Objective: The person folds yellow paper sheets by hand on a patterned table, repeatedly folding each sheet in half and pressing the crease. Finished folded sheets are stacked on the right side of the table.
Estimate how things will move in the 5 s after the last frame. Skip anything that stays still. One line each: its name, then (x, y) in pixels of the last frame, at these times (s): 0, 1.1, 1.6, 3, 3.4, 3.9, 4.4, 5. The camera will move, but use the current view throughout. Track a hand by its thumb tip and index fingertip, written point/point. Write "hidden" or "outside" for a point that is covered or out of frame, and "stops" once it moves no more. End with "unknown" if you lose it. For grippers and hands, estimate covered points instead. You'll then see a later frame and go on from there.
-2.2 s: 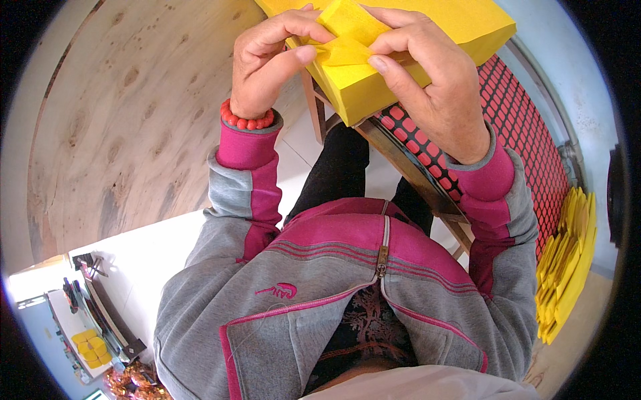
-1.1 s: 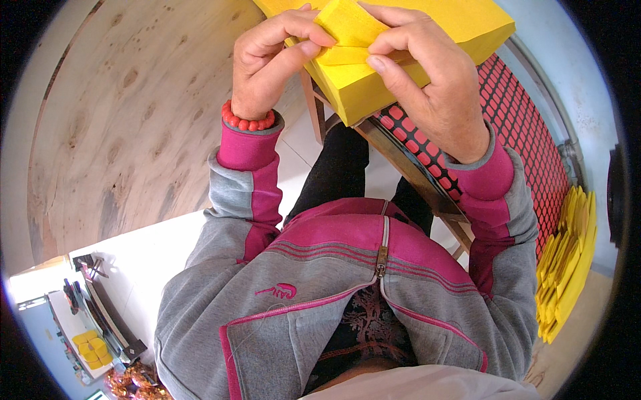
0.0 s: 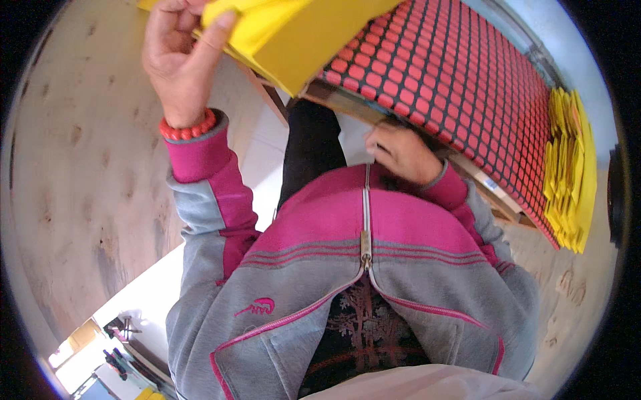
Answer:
yellow paper sheets (thin bunch): (280, 22) outside (451, 42) (468, 97) (461, 94) (462, 96) (466, 94) (472, 100)
left hand: (211, 20)/outside (318, 3)/outside (509, 139)/(516, 136) (481, 94)/(493, 72) (481, 81)/(488, 67) (473, 88)/(480, 48) (479, 79)/(482, 60) (473, 84)/(482, 66)
right hand: (373, 153)/(373, 148) outside (503, 53)/(488, 46) (510, 85)/(505, 83) (501, 57)/(504, 59) (506, 59)/(507, 56) (508, 63)/(505, 74) (505, 74)/(506, 67)

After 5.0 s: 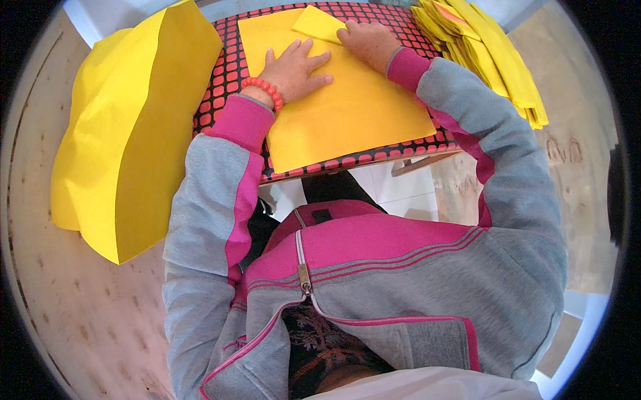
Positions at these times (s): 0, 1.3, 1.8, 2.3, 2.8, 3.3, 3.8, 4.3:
yellow paper sheets (thin bunch): (340, 90) (345, 81) (346, 76) (347, 80) (346, 76) (344, 78) (350, 76) (353, 80)
left hand: (327, 80)/(326, 53) (332, 90)/(324, 55) (330, 92)/(321, 57) (332, 97)/(326, 58) (331, 101)/(325, 60) (334, 103)/(324, 61) (330, 99)/(327, 58) (329, 87)/(328, 64)
right hand: (356, 38)/(353, 30) (365, 40)/(368, 33) (395, 44)/(395, 54) (397, 58)/(410, 57) (377, 20)/(376, 31) (369, 24)/(365, 14) (387, 41)/(385, 38) (412, 34)/(412, 48)

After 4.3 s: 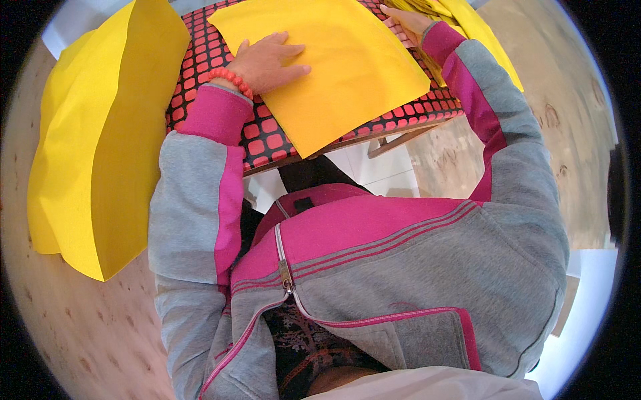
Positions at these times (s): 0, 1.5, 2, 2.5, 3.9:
yellow paper sheets (thin bunch): (325, 62) (323, 59) (306, 45) (278, 64) (314, 73)
left hand: (303, 71)/(299, 48) (302, 76)/(292, 50) (279, 62)/(266, 36) (351, 129)/(340, 88) (222, 138)/(240, 114)
right hand: (381, 15)/(381, 29) (339, 11)/(342, 5) (351, 9)/(350, 11) (362, 40)/(355, 38) (398, 114)/(383, 93)

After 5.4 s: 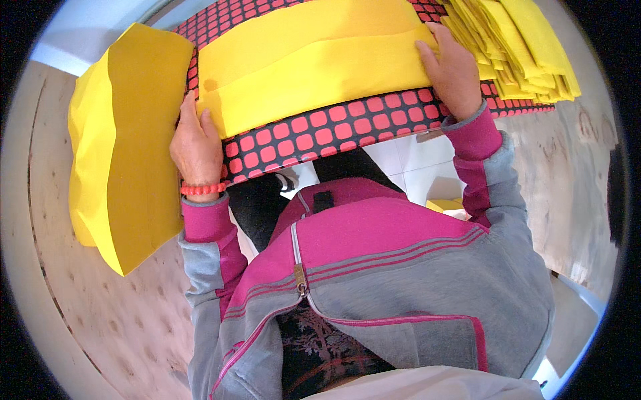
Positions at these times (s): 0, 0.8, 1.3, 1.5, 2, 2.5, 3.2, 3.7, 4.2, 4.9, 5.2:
yellow paper sheets (thin bunch): (316, 55) (306, 61) (292, 65) (301, 61) (307, 61) (314, 59) (314, 61) (314, 59) (312, 64) (290, 69) (292, 67)
left hand: (205, 111)/(192, 93) (204, 103)/(198, 88) (349, 145)/(328, 85) (353, 142)/(329, 78) (341, 145)/(333, 88) (337, 147)/(329, 89) (335, 148)/(328, 91) (334, 149)/(326, 94) (338, 149)/(328, 94) (334, 155)/(307, 93) (250, 158)/(215, 116)
right hand: (418, 42)/(427, 26) (423, 49)/(428, 31) (421, 48)/(423, 31) (425, 49)/(426, 32) (429, 53)/(428, 39) (432, 61)/(435, 42) (442, 63)/(449, 41) (312, 134)/(328, 84) (417, 114)/(446, 76) (344, 118)/(337, 81) (345, 118)/(340, 81)

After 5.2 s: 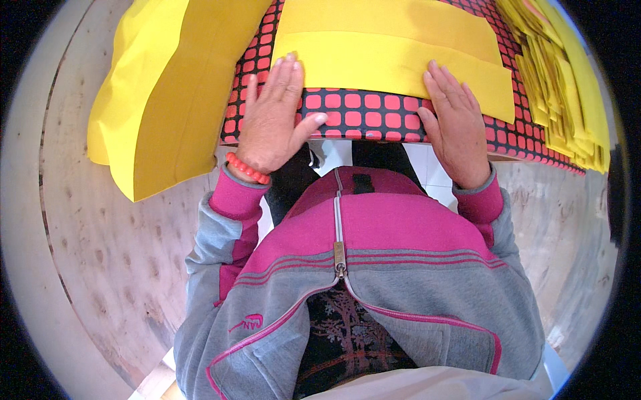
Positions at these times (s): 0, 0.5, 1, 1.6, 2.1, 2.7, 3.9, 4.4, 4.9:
yellow paper sheets (thin bunch): (393, 45) (400, 48) (405, 48) (405, 47) (404, 38) (419, 54) (394, 70) (399, 69) (394, 74)
left hand: (318, 114)/(297, 61) (396, 129)/(398, 77) (319, 115)/(302, 63) (318, 100)/(325, 61) (307, 68)/(325, 52) (411, 89)/(423, 91) (336, 29)/(352, 15) (349, 124)/(357, 72) (334, 114)/(342, 85)
right hand: (423, 109)/(429, 75) (397, 108)/(404, 73) (482, 125)/(507, 102) (478, 124)/(501, 99) (462, 94)/(456, 60) (457, 135)/(457, 126) (385, 117)/(384, 102) (391, 107)/(385, 92) (390, 106)/(386, 95)

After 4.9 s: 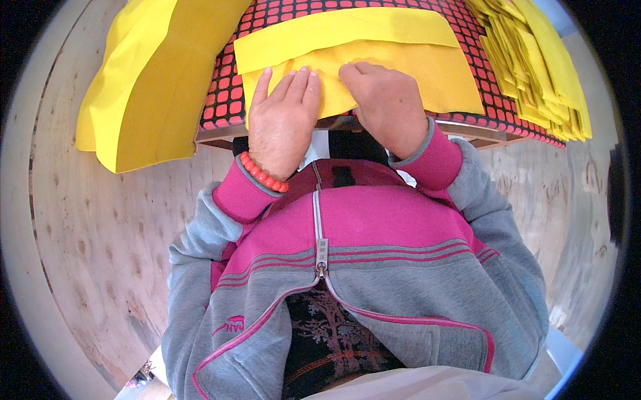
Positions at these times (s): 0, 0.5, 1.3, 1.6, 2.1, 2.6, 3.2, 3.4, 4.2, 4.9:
yellow paper sheets (thin bunch): (359, 60) (353, 55) (352, 44) (351, 41) (347, 43) (349, 44) (350, 46) (345, 47) (351, 44) (354, 46)
left hand: (305, 102)/(311, 75) (265, 106)/(282, 86) (256, 76)/(261, 64) (254, 70)/(255, 60) (251, 66)/(247, 61) (248, 66)/(234, 44) (358, 72)/(359, 34) (387, 80)/(380, 38) (380, 71)/(370, 35) (380, 72)/(375, 39)
right hand: (357, 91)/(353, 81) (452, 86)/(440, 68) (452, 57)/(448, 51) (449, 39)/(443, 30) (443, 37)/(447, 32) (440, 33)/(446, 18) (441, 33)/(445, 20) (441, 31)/(443, 20) (406, 57)/(404, 33) (426, 75)/(437, 65)

